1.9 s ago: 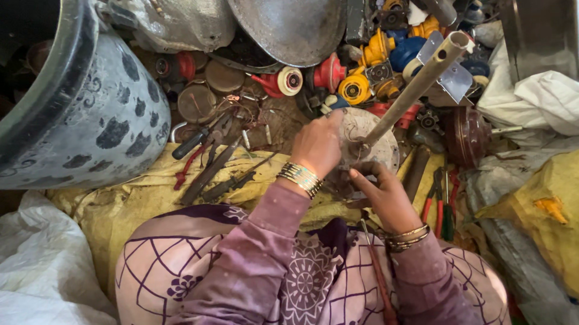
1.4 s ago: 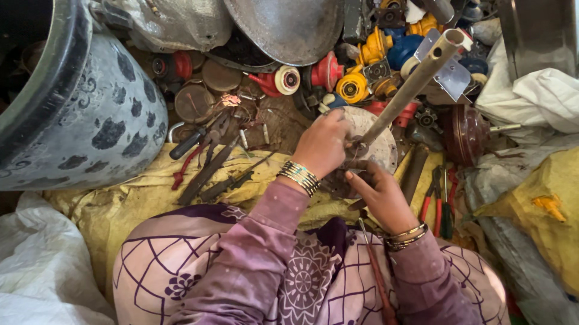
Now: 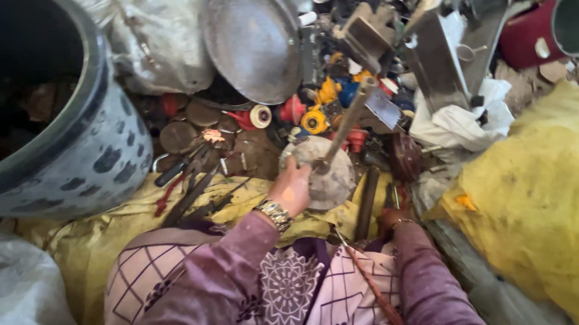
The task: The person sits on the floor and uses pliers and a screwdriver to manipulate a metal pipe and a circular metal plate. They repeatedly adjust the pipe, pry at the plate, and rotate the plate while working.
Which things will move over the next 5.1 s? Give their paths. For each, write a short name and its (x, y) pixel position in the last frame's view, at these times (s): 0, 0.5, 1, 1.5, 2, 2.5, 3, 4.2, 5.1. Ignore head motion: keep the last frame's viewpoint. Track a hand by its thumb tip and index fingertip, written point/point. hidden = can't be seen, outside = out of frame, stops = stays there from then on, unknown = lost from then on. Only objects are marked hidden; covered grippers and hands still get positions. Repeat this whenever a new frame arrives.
metal pipe with circular plate: (326, 162) (328, 159) (333, 158) (334, 159) stops
red-handled long-nose pliers: (394, 199) (395, 200) (361, 219) (379, 217) (364, 215) (340, 188) (334, 182) (306, 218) (365, 212)
left hand: (300, 189)/(305, 177) (314, 170)/(315, 168) (316, 167)/(319, 165) (318, 168)/(320, 166) (317, 163)/(318, 158) (319, 157)/(318, 149) (322, 158)/(324, 157) (303, 146)/(303, 140) (300, 161)/(293, 159)
right hand: (379, 212)/(381, 218) (404, 196)/(400, 209) (373, 219)/(363, 228) (407, 261)/(385, 285) (404, 250)/(388, 280) (358, 198)/(359, 211) (355, 180)/(350, 194) (332, 207)/(312, 213) (378, 211)/(362, 199)

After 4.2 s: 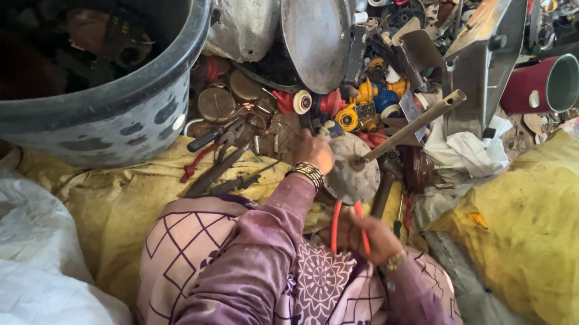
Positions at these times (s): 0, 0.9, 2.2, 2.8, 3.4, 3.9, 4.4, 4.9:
red-handled long-nose pliers: (348, 215) (400, 215) (365, 196) (366, 193) (363, 192) (365, 239) (390, 230) (379, 230)
left hand: (327, 146)/(327, 140) (319, 160)/(312, 157) (346, 156)/(347, 159) (347, 159)/(347, 161) (345, 159)/(347, 160) (338, 137)/(339, 136) (253, 101)/(255, 91) (250, 88)/(251, 78)
right hand: (353, 209)/(330, 212) (398, 219)/(381, 205) (371, 203)/(355, 209) (370, 195)/(358, 200) (362, 185)/(356, 199) (373, 219)/(357, 221) (399, 219)/(380, 217) (387, 217)/(371, 217)

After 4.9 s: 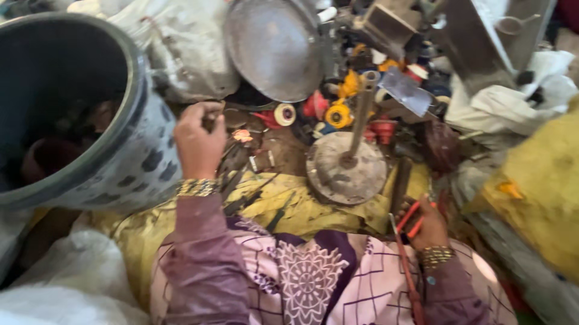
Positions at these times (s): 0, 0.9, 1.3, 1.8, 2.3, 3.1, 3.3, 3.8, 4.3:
red-handled long-nose pliers: (416, 212) (416, 216) (414, 216) (414, 215) (413, 215) (392, 209) (387, 208) stops
left hand: (218, 119)/(215, 110) (362, 151)/(357, 119) (365, 137)/(365, 124) (362, 144)/(365, 127) (357, 153)/(357, 143) (357, 152)/(356, 144) (355, 154)/(357, 145) (360, 154)/(357, 144) (367, 155)/(359, 150)
right hand: (426, 195)/(408, 200) (423, 199)/(405, 203) (420, 199)/(403, 203) (419, 200)/(402, 204) (414, 201)/(399, 204) (363, 160)/(368, 160) (362, 162)/(365, 163) (367, 161)/(377, 158) (417, 165)/(419, 160)

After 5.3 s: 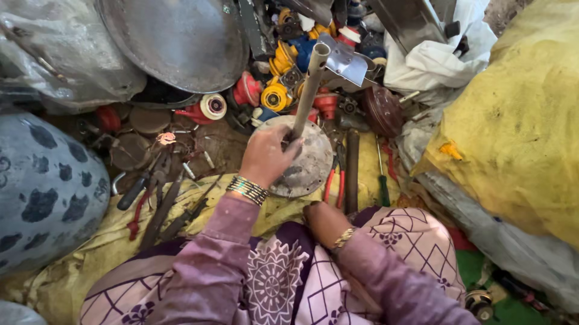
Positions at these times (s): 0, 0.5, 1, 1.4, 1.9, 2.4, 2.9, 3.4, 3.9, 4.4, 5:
red-handled cutting pliers: hidden hidden hidden (353, 195) (344, 185) (333, 172) (335, 170) (332, 170) (335, 163) (331, 176) (333, 168)
left hand: (302, 140)/(290, 138) (303, 143)/(294, 135) (302, 144)/(292, 134) (305, 137)/(298, 131) (309, 134)/(301, 125) (311, 133)/(302, 126) (312, 133)/(303, 126) (311, 131)/(303, 127) stops
right hand: (310, 216)/(311, 219) (334, 211)/(340, 191) (331, 206)/(337, 213) (354, 193)/(348, 194) (355, 186)/(335, 191) (339, 173)/(327, 179) (343, 169)/(332, 176) (336, 164)/(325, 172) (331, 172)/(335, 145) (336, 180)/(323, 179) (335, 171)/(325, 172)

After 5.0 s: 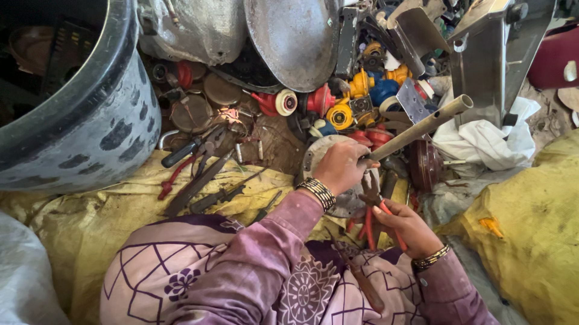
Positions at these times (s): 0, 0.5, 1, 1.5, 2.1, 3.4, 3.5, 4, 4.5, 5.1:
red-handled cutting pliers: (375, 207) (375, 205) (379, 201) (372, 217) (373, 208) (372, 210) (371, 207) (375, 190) (420, 318) hidden
right hand: (378, 210)/(364, 207) (378, 209)/(365, 204) (369, 209)/(367, 213) (364, 219)/(362, 211) (379, 210)/(360, 206) (380, 213)/(361, 206) (382, 212)/(363, 204) (383, 214)/(390, 182) (417, 312)/(414, 284) (375, 177)/(360, 180)

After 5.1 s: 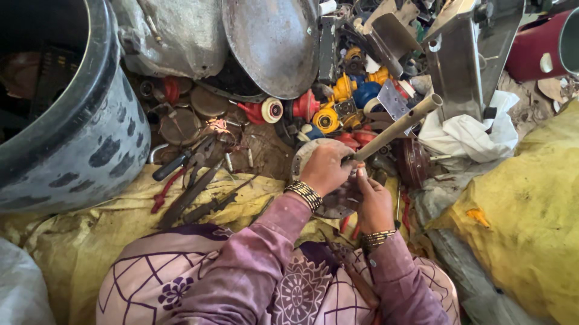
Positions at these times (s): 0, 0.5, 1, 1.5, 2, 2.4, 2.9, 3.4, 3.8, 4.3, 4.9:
left hand: (354, 162)/(351, 156) (355, 161)/(353, 153) (360, 161)/(353, 154) (362, 162)/(354, 152) (347, 156)/(350, 152) (347, 156)/(350, 152) (346, 158)/(351, 154) (344, 157)/(350, 153) (343, 157)/(350, 154) (345, 158)/(350, 154) (346, 148)/(344, 148)
right hand: (363, 172)/(350, 176) (363, 174)/(354, 173) (363, 176)/(363, 171) (361, 177)/(356, 170) (359, 174)/(356, 171) (351, 172)/(353, 171) (362, 171)/(356, 173) (368, 191)/(366, 185) (358, 177)/(356, 180) (353, 173)/(354, 174) (361, 176)/(353, 181)

